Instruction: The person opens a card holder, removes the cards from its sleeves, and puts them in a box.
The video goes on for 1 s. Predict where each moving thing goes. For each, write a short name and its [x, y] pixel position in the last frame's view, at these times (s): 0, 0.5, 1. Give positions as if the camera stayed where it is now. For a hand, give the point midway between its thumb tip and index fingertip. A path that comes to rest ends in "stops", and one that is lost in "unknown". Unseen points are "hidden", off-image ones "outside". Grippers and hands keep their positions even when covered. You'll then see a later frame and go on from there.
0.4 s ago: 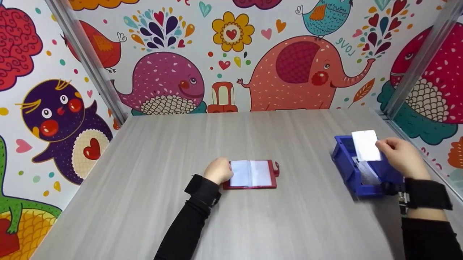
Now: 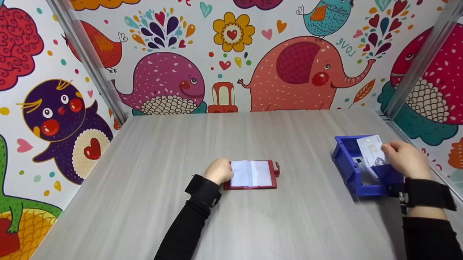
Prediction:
white card: [372, 150] [366, 166] [366, 166]
right hand: [384, 150] [382, 155] [374, 152]

